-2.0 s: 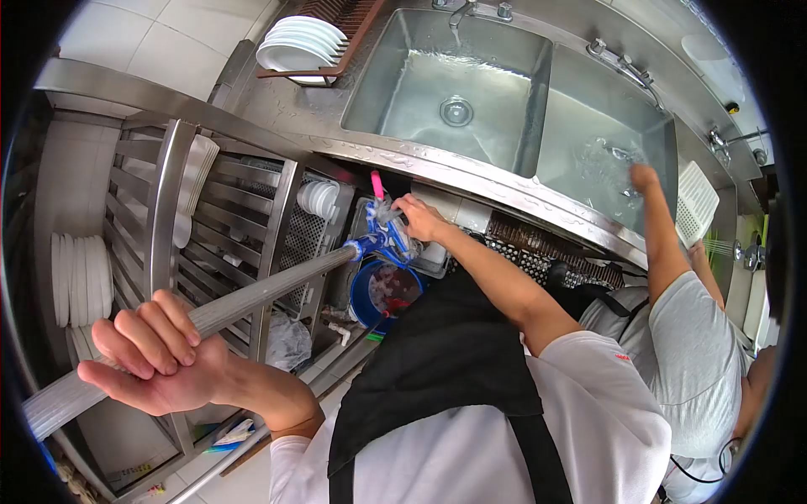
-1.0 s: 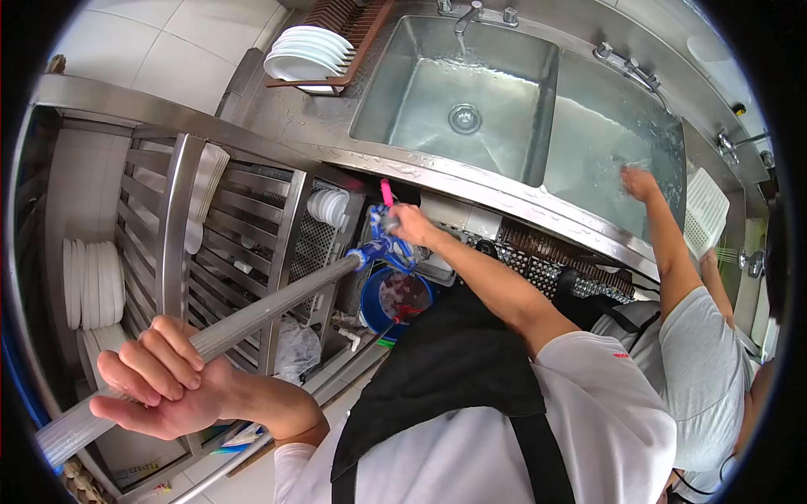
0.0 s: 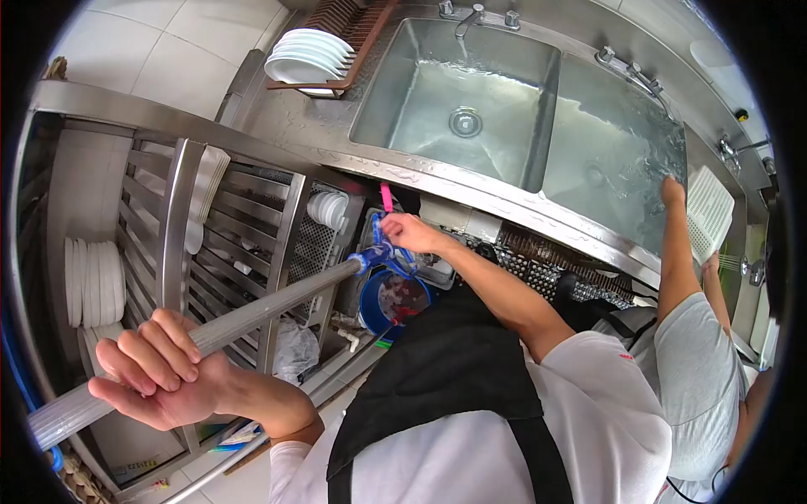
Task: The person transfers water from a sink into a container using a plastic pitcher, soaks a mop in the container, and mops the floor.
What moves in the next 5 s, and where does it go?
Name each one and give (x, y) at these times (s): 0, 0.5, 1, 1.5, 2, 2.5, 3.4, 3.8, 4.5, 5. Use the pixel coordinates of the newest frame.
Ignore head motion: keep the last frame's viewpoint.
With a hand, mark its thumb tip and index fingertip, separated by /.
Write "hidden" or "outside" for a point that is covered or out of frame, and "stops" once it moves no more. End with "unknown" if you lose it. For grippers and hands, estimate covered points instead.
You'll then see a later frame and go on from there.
mop with grey and blue handle: (275, 304) (267, 304) (271, 312) (286, 317) (293, 340) (293, 347) (300, 336) (292, 329) (293, 321) (274, 299)
left hand: (92, 385)/(144, 392) (94, 390)/(146, 392) (98, 412)/(150, 409) (105, 435)/(160, 425) (122, 484)/(170, 455) (135, 499)/(178, 467) (125, 474)/(177, 443) (116, 450)/(170, 424) (117, 426)/(172, 405) (133, 337)/(182, 341)
right hand: (397, 238)/(389, 224) (391, 234)/(387, 225) (394, 228)/(392, 224) (407, 222)/(404, 215) (402, 225)/(402, 220) (399, 235)/(399, 226) (412, 235)/(411, 225) (402, 245)/(402, 243) (416, 247)/(415, 244) (433, 251)/(432, 242)

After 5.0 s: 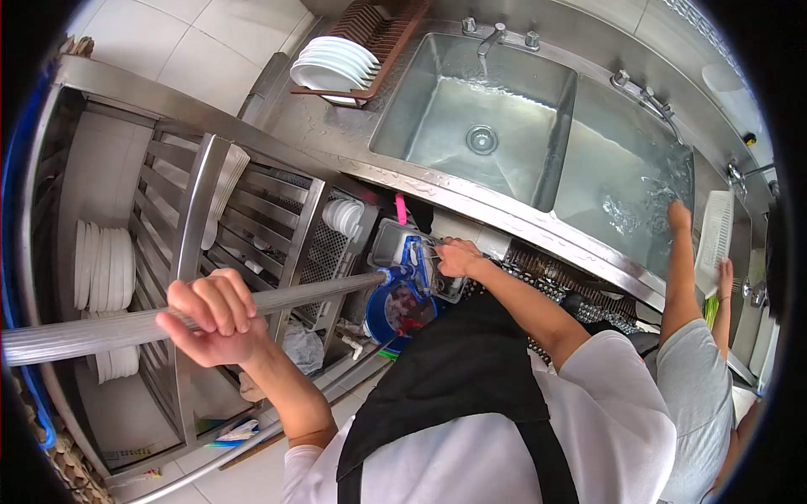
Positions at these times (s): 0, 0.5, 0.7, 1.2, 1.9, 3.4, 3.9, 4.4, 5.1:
mop with grey and blue handle: (300, 295) (303, 285) (303, 299) (284, 331) (288, 310) (300, 304) (351, 241) (366, 204) (353, 234)
left hand: (153, 321)/(204, 329) (186, 300)/(234, 312) (157, 353)/(212, 354) (114, 432)/(162, 420) (127, 374)/(186, 366) (206, 290)/(238, 304) (331, 208)/(335, 232) (388, 189)/(388, 205) (385, 233)/(385, 250)
right hand: (445, 264)/(444, 255) (467, 247)/(466, 234) (441, 245)/(441, 227) (411, 246)/(412, 241) (417, 258)/(412, 255) (450, 261)/(446, 256) (612, 225)/(620, 217) (518, 162)/(520, 156) (477, 271)/(483, 252)

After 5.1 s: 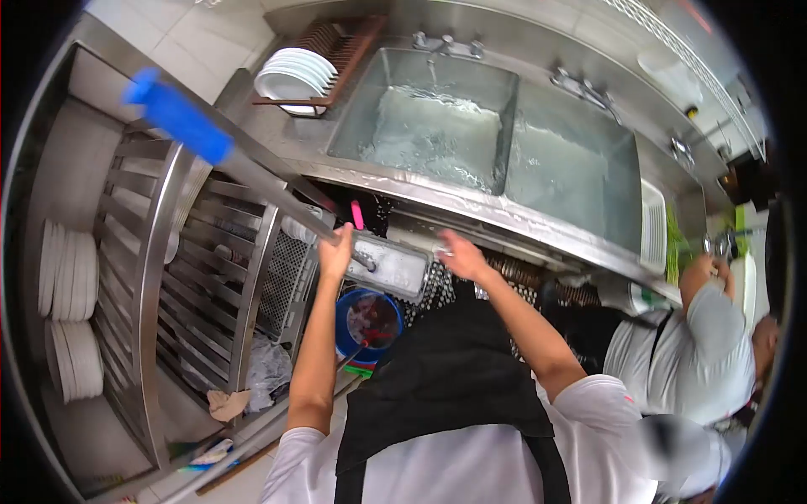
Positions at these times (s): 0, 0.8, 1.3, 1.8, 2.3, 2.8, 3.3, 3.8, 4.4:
mop with grey and blue handle: (318, 227) (320, 264) (339, 254) (384, 245) (345, 241) (379, 289) (346, 258) (382, 316) (334, 253)
left hand: (349, 223)/(349, 241) (295, 212)/(299, 246) (313, 217)/(325, 239) (246, 134)/(261, 194) (354, 220)/(359, 239) unknown
right hand: (440, 255)/(443, 238) (523, 351)/(521, 350) (539, 318)/(535, 319) (538, 287)/(537, 289) (547, 318)/(546, 319) (530, 299)/(528, 299) (544, 312)/(542, 312) (542, 300)/(539, 302) (539, 310)/(537, 312)

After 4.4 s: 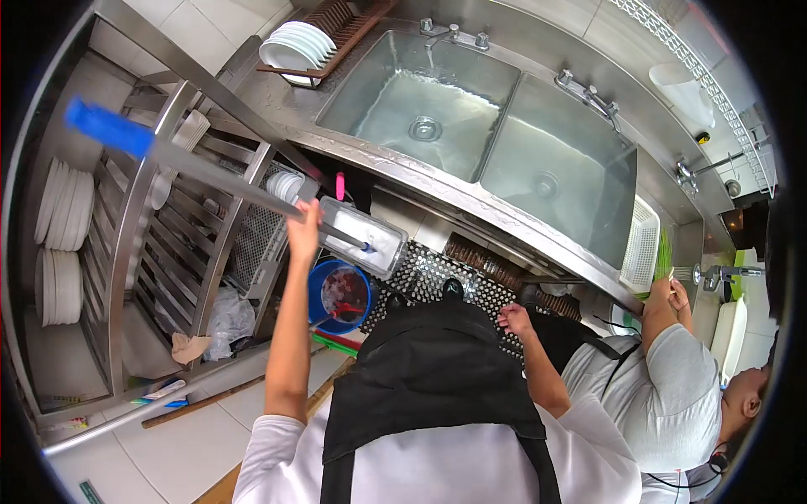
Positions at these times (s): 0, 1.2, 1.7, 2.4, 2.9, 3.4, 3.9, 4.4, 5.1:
mop with grey and blue handle: (293, 212) (307, 209) (250, 189) (288, 202) (169, 272) (156, 238) (319, 271) (299, 319) (321, 316)
right hand: (503, 308)/(500, 310) (517, 306)/(512, 308) (500, 294)/(498, 296) (463, 288)/(458, 281) unknown

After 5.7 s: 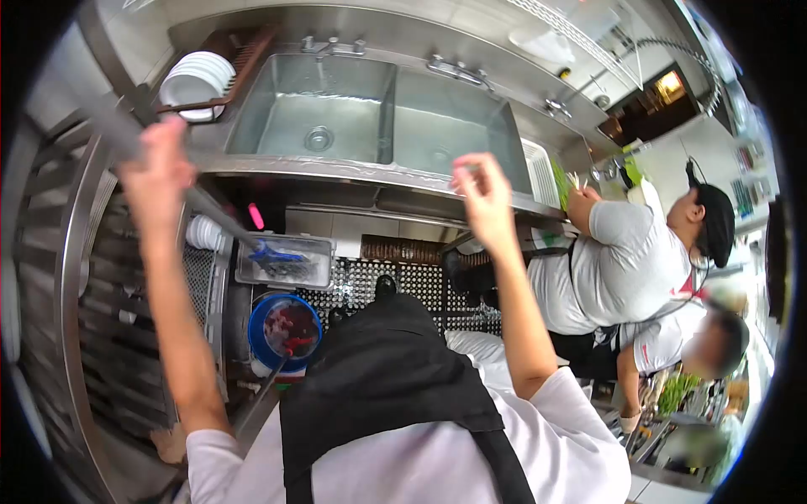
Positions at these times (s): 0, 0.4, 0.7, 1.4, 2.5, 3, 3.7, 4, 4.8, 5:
mop with grey and blue handle: (195, 199) (211, 209) (237, 240) (223, 187) (274, 167) (252, 226) (270, 179) (233, 216) (230, 255) (237, 267)
left hand: (168, 122)/(181, 143) (184, 150)/(189, 180) (263, 225)/(263, 243) (142, 123)/(167, 127) outside/(140, 24) (277, 212)/(277, 229) (118, 19)/(113, 77) unknown
right hand: (458, 177)/(459, 170) (432, 313)/(432, 315) (440, 313)/(439, 314) (425, 304)/(423, 303) (427, 282)/(426, 284) (455, 294)/(452, 295) (351, 221)/(347, 219) (282, 226)/(276, 217) (289, 240)/(285, 234) (284, 244)/(280, 240)

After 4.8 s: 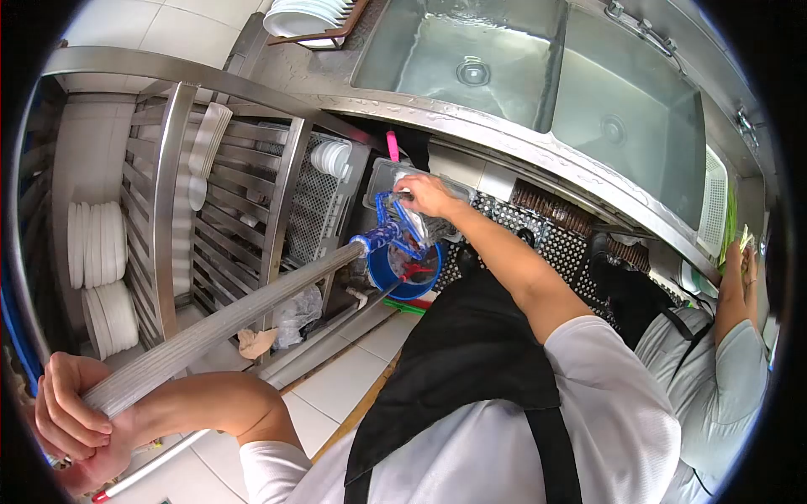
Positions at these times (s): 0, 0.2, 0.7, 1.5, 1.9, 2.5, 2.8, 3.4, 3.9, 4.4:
mop with grey and blue handle: (267, 299) (272, 312) (275, 317) (274, 327) (275, 338) (267, 344) (284, 330) (276, 365) (283, 357) (286, 352)
right hand: (406, 200)/(403, 191) (400, 202)/(397, 196) (398, 188)/(401, 182) (448, 173)/(456, 173) (464, 188)/(459, 179) (413, 220)/(406, 223) (432, 219)/(424, 212) (430, 227)/(427, 218) (427, 218)/(423, 206) (432, 213)/(422, 204)

